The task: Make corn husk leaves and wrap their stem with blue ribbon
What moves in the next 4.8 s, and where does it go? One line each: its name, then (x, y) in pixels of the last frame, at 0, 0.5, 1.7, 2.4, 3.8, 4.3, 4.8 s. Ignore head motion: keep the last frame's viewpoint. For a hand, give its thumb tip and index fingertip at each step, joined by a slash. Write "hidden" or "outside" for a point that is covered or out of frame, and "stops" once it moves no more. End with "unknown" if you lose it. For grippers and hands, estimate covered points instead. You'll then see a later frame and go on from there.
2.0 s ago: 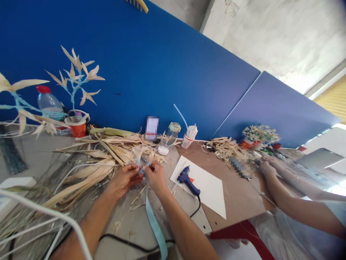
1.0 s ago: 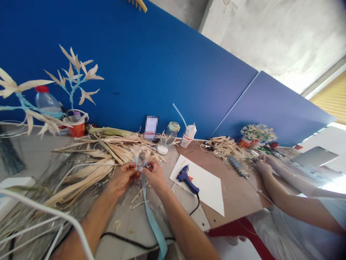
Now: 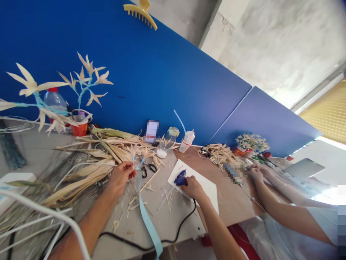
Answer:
blue hot glue gun: (182, 179) (190, 172) (152, 176) stops
light blue ribbon: (147, 218) (147, 217) (137, 218) (137, 220) stops
right hand: (182, 186)/(184, 183) (191, 178)/(190, 178) (149, 187)/(147, 183) stops

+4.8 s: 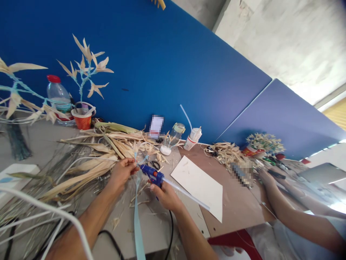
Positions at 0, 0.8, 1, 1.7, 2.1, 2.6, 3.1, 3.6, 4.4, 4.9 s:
blue hot glue gun: (154, 176) (153, 174) (153, 173) (187, 174) stops
light blue ribbon: (137, 220) (138, 221) (138, 221) (140, 220) (141, 219) (143, 216) (158, 217) (172, 214) (164, 189) (163, 192)
left hand: (141, 162)/(137, 162) (141, 164)/(138, 163) (140, 164)/(139, 163) (140, 163)/(136, 161) (141, 163)/(137, 161) (140, 164)/(138, 161) (142, 164)/(137, 162) (146, 170)/(142, 168) (144, 164)/(141, 162) (143, 163)/(139, 162)
right hand: (151, 185)/(148, 182) (150, 182)/(148, 182) (150, 180)/(148, 179) (184, 181)/(187, 179) (189, 182)/(191, 179) (144, 162)/(142, 164) (149, 180)/(149, 179) (159, 174)/(154, 177) unknown

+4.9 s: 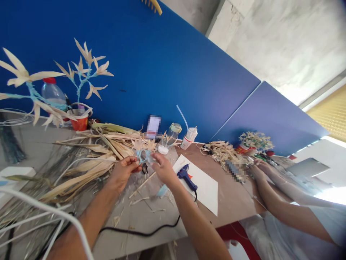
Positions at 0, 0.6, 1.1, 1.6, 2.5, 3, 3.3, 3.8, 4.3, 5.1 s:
corn husk leaf sprig: (142, 154) (141, 154) (139, 152) (141, 154) (137, 153) (137, 152) (134, 154) (130, 154) (133, 156) (139, 157)
light blue ribbon: (162, 190) (169, 172) (166, 173) (161, 201) (164, 172) (166, 173) (165, 172) (164, 172) (164, 174) (167, 174)
left hand: (142, 162)/(138, 161) (143, 163)/(139, 162) (140, 161)/(135, 160) (144, 164)/(140, 163) (139, 161)/(135, 159) (140, 164)/(140, 158) (139, 162)/(136, 160) (136, 162)/(133, 162) (139, 165)/(136, 164) (144, 164)/(138, 169)
right hand: (153, 163)/(150, 154) (196, 150)/(199, 146) unknown

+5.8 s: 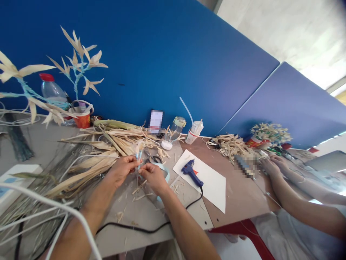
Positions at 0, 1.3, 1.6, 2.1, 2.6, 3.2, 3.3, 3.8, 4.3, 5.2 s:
corn husk leaf sprig: (138, 154) (148, 150) (146, 151) (146, 151) (144, 149) (143, 149) (143, 149) (145, 151) (152, 153) (159, 153)
light blue ribbon: (166, 172) (160, 199) (161, 199) (162, 197) (162, 193) (166, 186) (166, 188) (164, 198) (162, 200) (163, 192)
left hand: (144, 162)/(138, 166) (148, 163)/(148, 160) (147, 164)/(145, 165) (148, 163)/(145, 164) (145, 160)/(143, 160) (143, 160)/(143, 159) (144, 161)/(143, 159) (146, 162)/(144, 161) (146, 164)/(148, 163) (151, 164)/(152, 160)
right hand: (139, 171)/(141, 173) (145, 163)/(146, 167) (142, 164)/(145, 169) (144, 166)/(146, 170) (147, 171)/(150, 170) (160, 160)/(154, 155) (155, 158)/(150, 159) (145, 166)/(145, 166) (147, 161)/(148, 166) (151, 163)/(154, 166)

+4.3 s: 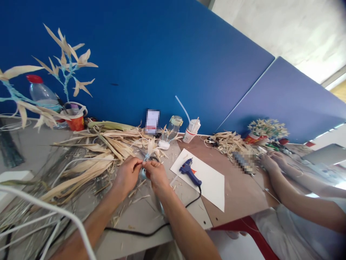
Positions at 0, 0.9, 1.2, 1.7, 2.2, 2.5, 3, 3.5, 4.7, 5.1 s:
corn husk leaf sprig: (148, 155) (156, 154) (152, 156) (147, 161) (145, 162) (142, 161) (140, 158) (142, 157) (138, 156) (136, 158)
light blue ribbon: (159, 202) (159, 194) (160, 196) (161, 200) (162, 203) (162, 204) stops
left hand: (143, 165)/(144, 165) (147, 166)/(148, 161) (146, 165)/(150, 164) (145, 166)/(148, 170) (142, 168)/(145, 172) (141, 166)/(141, 173) (142, 163)/(142, 164) (142, 165)/(146, 166) (141, 162)/(142, 157) (139, 163)/(140, 162)
right hand: (143, 162)/(144, 167) (147, 164)/(151, 168) (144, 168)/(148, 172) (139, 176)/(144, 178) (136, 180)/(143, 178) (136, 176)/(141, 177) (137, 176)/(140, 178) (140, 173)/(142, 175) (138, 175)/(141, 176) (140, 176)/(142, 176)

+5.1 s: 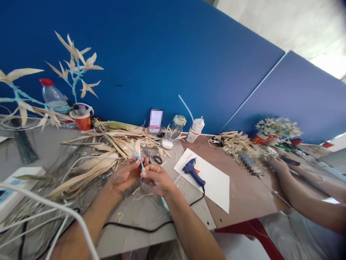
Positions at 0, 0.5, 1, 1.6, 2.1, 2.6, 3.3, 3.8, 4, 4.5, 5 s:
corn husk leaf sprig: (139, 156) (147, 151) (148, 151) (144, 150) (152, 154) (147, 152) (150, 153) (150, 153) (145, 153) stops
light blue ribbon: (165, 204) (164, 202) (149, 166) (162, 196) (162, 191) (147, 180) (146, 180) (146, 180) (146, 177) (159, 186) (158, 187)
left hand: (142, 161)/(143, 160) (150, 163)/(149, 162) (151, 164)/(149, 163) (146, 161)/(144, 161) (150, 165)/(149, 166) (146, 162)/(145, 163) (149, 165)/(149, 166) (149, 164)/(149, 166) (144, 162)/(144, 163) stops
right hand: (143, 174)/(145, 174) (146, 167)/(147, 170) (148, 166)/(147, 168) (147, 164)/(147, 165) (155, 158)/(157, 160) (151, 160)/(151, 160) (149, 161)/(149, 161) (148, 161)/(149, 160) (151, 160)/(153, 157) (179, 162)/(179, 157) (192, 175)/(194, 172)

